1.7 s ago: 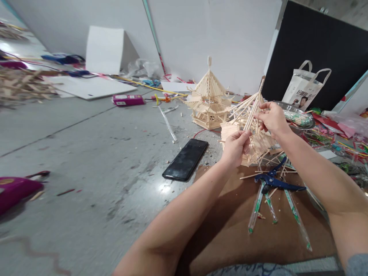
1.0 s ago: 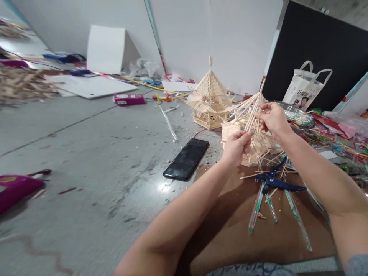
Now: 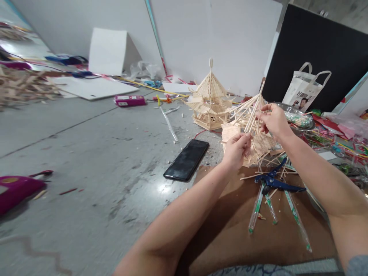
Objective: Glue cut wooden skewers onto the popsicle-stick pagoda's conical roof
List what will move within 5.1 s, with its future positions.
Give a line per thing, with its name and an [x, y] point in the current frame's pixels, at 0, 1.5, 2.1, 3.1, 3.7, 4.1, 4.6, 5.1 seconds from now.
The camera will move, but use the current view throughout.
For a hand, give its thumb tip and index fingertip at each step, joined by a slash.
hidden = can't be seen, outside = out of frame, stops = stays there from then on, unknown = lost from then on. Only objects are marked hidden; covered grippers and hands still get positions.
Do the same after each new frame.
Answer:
short wooden skewer: [254, 124] [270, 153] [278, 160] [274, 162] [275, 168] stops
blue cutting pliers: [274, 182] [275, 177] [310, 158] [289, 169] [285, 173] stops
left hand: [252, 134]/[249, 142] [268, 157]/[266, 165] [273, 167]/[275, 169] [272, 169]/[272, 172] [270, 172]/[268, 176] [271, 172]/[267, 177] [270, 172]/[269, 176] [271, 173]/[265, 179]
right hand: [254, 113]/[262, 111] [283, 184]/[283, 180] [306, 175]/[301, 170] [287, 180]/[287, 165] [284, 184]/[283, 168] [286, 183]/[284, 166] [287, 184]/[284, 166] [287, 184]/[285, 170]

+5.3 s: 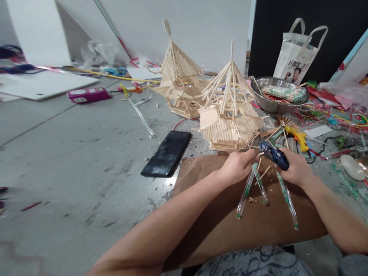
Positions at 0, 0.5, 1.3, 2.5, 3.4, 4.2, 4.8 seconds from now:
short wooden skewer: [259, 154] [260, 146] [245, 126] [233, 103] [230, 101] stops
left hand: [257, 158]/[253, 165] [256, 152]/[254, 159] [247, 133]/[245, 136] [234, 110]/[233, 121] [230, 109]/[232, 118] [231, 111]/[227, 120] [229, 110]/[225, 120]
right hand: [277, 165]/[275, 154] [277, 158]/[278, 153] [271, 141]/[271, 136] [227, 86]/[242, 86] [226, 85]/[241, 83] [230, 88]/[239, 83] [231, 88]/[239, 83]

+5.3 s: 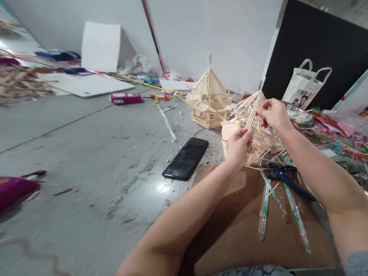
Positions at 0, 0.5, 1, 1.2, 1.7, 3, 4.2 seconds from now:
right hand: [256, 109]/[263, 106] [256, 109]/[263, 106] [255, 110]/[263, 106] [256, 110]/[263, 106] [256, 109]/[264, 106] [253, 109]/[264, 106] [313, 149]/[316, 149]

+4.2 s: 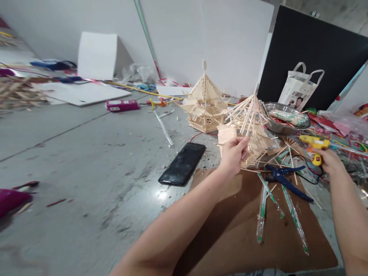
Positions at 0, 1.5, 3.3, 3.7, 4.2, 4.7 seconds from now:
yellow hot glue gun: [316, 145] [280, 111] [273, 125] [273, 125] [275, 122] [276, 120]
right hand: [309, 150]/[313, 149] [271, 120]/[274, 120] [268, 137]/[276, 141] [267, 137]/[273, 140] [267, 133]/[270, 134] [268, 131]/[273, 133]

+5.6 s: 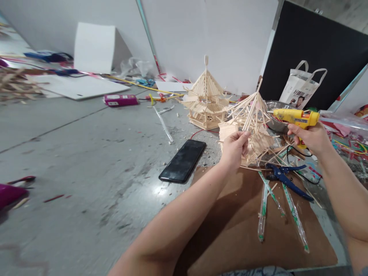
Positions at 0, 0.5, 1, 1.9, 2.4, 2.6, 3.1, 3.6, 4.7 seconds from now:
yellow hot glue gun: [298, 118] [320, 145] hidden hidden hidden hidden hidden hidden hidden
right hand: [289, 127]/[290, 130] [315, 142]/[318, 146] unknown

